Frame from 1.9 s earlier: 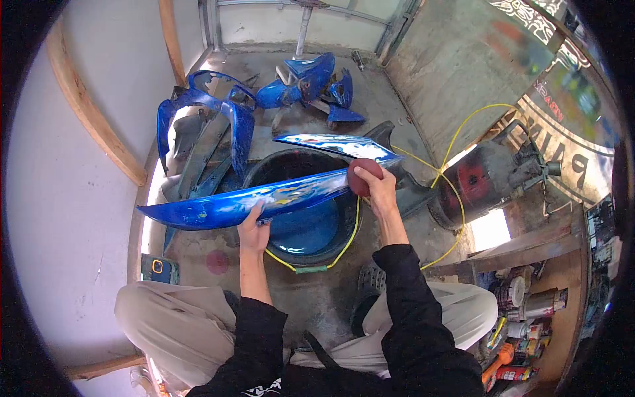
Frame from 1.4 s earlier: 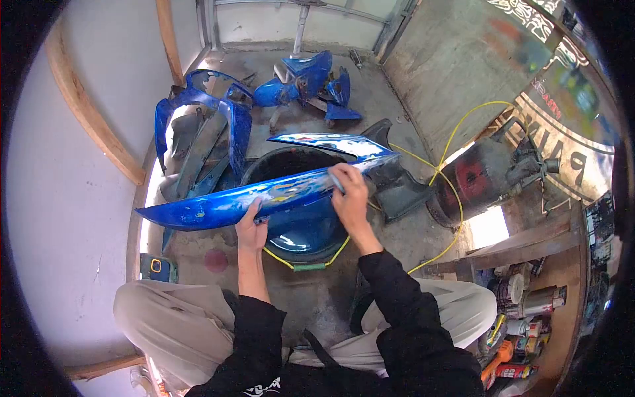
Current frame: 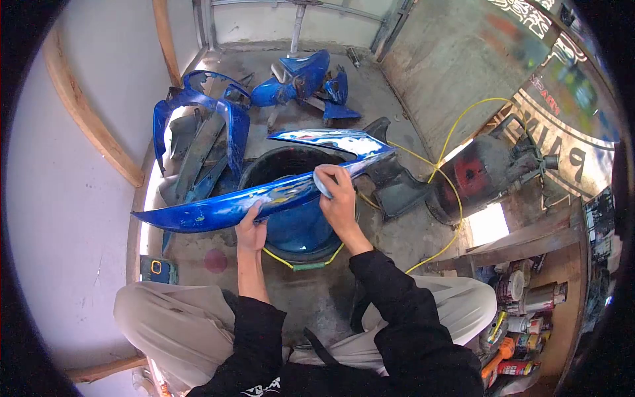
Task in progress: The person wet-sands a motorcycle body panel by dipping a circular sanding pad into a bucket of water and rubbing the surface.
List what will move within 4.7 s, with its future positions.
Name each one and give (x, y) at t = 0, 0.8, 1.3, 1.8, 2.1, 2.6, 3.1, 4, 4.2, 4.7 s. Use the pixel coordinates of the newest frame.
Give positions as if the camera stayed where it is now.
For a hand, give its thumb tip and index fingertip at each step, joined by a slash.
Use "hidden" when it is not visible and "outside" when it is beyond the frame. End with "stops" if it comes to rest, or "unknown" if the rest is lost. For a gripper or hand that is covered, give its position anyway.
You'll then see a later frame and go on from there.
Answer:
round sanding pad: (323, 184) (325, 183) (331, 181) (353, 171) (351, 172) (359, 169) (334, 175) (344, 173) (303, 187) (300, 186)
right hand: (327, 187)/(318, 169) (327, 188)/(320, 167) (336, 186)/(328, 168) (356, 175)/(350, 158) (354, 175)/(347, 158) (361, 175)/(356, 157) (337, 180)/(332, 162) (343, 181)/(337, 160) (316, 193)/(304, 171) (311, 197)/(296, 173)

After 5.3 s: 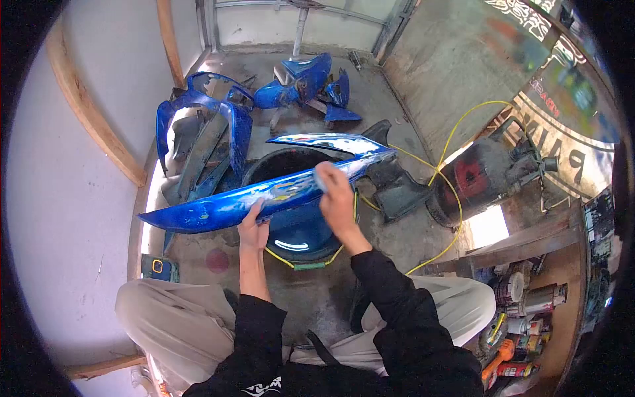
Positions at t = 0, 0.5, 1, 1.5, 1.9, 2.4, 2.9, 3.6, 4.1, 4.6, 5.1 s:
long V-shaped blue motorcycle panel with white sanded patches: (285, 192) (286, 191) (286, 192) (285, 193) (275, 193) (262, 198) (276, 193) (285, 193) stops
round sanding pad: (321, 179) (333, 172) (347, 170) (348, 169) (288, 189) (273, 202) (290, 190) (331, 161) (322, 89) (323, 171) (318, 179)
right hand: (330, 186)/(319, 165) (342, 182)/(332, 160) (350, 179)/(343, 158) (348, 179)/(341, 157) (301, 200)/(285, 173) (289, 211)/(267, 185) (300, 204)/(283, 173) (333, 155)/(325, 133) (324, 77)/(317, 61) (332, 179)/(319, 157) (327, 190)/(315, 163)

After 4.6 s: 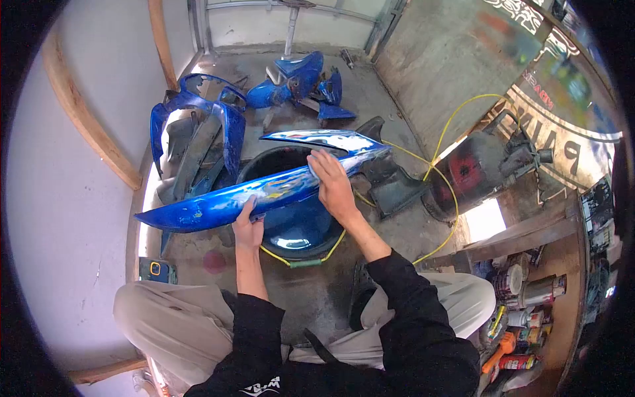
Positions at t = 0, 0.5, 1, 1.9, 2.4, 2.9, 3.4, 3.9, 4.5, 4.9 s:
long V-shaped blue motorcycle panel with white sanded patches: (280, 189) (282, 188) (280, 187) (278, 188) (278, 188) (279, 188) (279, 188) (256, 195) (266, 184) (255, 183)
round sanding pad: (316, 168) (311, 176) (301, 173) (294, 179) (323, 168) stops
left hand: (250, 197)/(249, 186) (249, 196)/(249, 185) (249, 196)/(250, 186) (250, 196)/(249, 186) (246, 195)/(246, 187) (259, 115)/(261, 117) (269, 50)/(263, 57) (309, 182)/(299, 168) (293, 195)/(283, 198) (299, 198)/(282, 185)
right hand: (325, 176)/(311, 154) (321, 186)/(308, 160) (312, 182)/(299, 158) (303, 189)/(288, 165) (309, 178)/(315, 156) (302, 181)/(310, 161) stops

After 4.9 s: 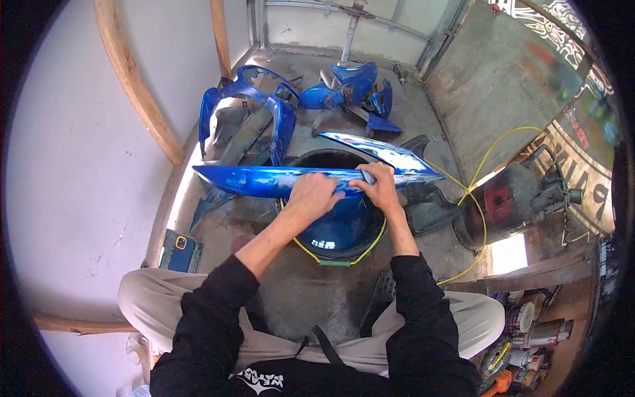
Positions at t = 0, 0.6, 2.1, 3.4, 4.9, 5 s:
long V-shaped blue motorcycle panel with white sanded patches: (303, 179) (286, 184) (327, 182) stops
round sanding pad: (368, 177) (341, 181) (376, 176) (381, 176) (342, 183) (335, 186)
left hand: (343, 200)/(328, 185) (331, 187)/(326, 166) (333, 184)/(325, 165) (325, 175)/(325, 164) stops
right hand: (351, 182)/(359, 167) (344, 192)/(340, 166) (373, 178)/(377, 159) (374, 180)/(380, 160) (341, 195)/(342, 170) (334, 200)/(331, 176)

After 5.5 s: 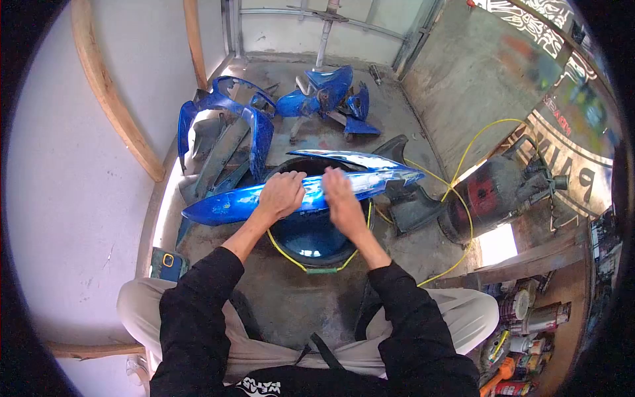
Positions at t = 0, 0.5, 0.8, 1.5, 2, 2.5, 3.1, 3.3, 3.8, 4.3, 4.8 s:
long V-shaped blue motorcycle panel with white sanded patches: (311, 193) (311, 193) (306, 193) (311, 192) (311, 193) (311, 193) (311, 187) (312, 193) (312, 193) (310, 194) (300, 200)
round sanding pad: (328, 184) (334, 181) (312, 192) (356, 177) (359, 181) (338, 187) (310, 201) (362, 181) (361, 180) (352, 175) (349, 177)
left hand: (302, 186)/(302, 173) (304, 186)/(303, 172) (302, 186)/(302, 173) (304, 186)/(303, 174) (303, 187)/(303, 173) (304, 186)/(302, 173) (303, 186)/(302, 172) (303, 186)/(303, 173) (304, 186)/(303, 173) (303, 183)/(303, 169) (237, 183)/(245, 177)
right hand: (328, 194)/(326, 171) (336, 189)/(332, 166) (313, 205)/(307, 182) (348, 182)/(349, 163) (355, 185)/(358, 166) (335, 193)/(340, 172) (318, 210)/(312, 187) (361, 186)/(365, 165) (360, 186)/(363, 165) (349, 180)/(352, 160) (349, 181)/(350, 162)

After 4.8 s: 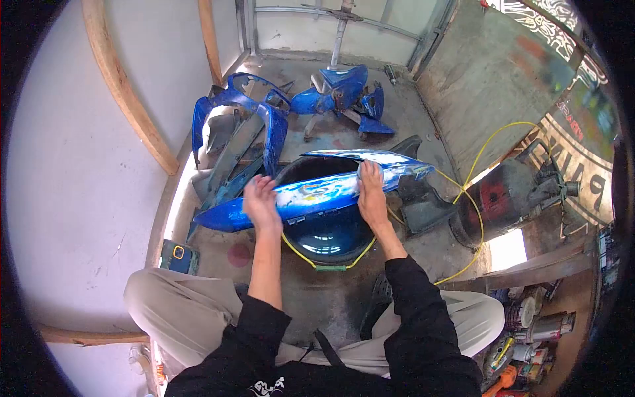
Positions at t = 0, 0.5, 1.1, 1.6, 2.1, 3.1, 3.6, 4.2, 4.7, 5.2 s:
long V-shaped blue motorcycle panel with white sanded patches: (313, 197) (307, 197) (303, 184) (306, 185) (306, 184) (312, 183) (311, 184) (307, 184) (308, 184) (312, 184)
round sanding pad: (362, 176) (352, 178) (353, 175) (352, 175) (363, 176) (343, 180) (339, 181) (324, 188) (326, 191) (346, 183)
left hand: (251, 178)/(258, 172) (213, 206)/(213, 211) (222, 185)/(235, 163) (279, 180)/(291, 176) (289, 180)/(292, 175) stops
right hand: (361, 180)/(363, 160) (349, 186)/(350, 166) (350, 181)/(353, 162) (349, 181)/(353, 161) (356, 180)/(360, 161) (341, 189)/(342, 167) (334, 193)/(333, 170) (310, 204)/(319, 173) (311, 208)/(326, 174) (326, 196)/(349, 168)

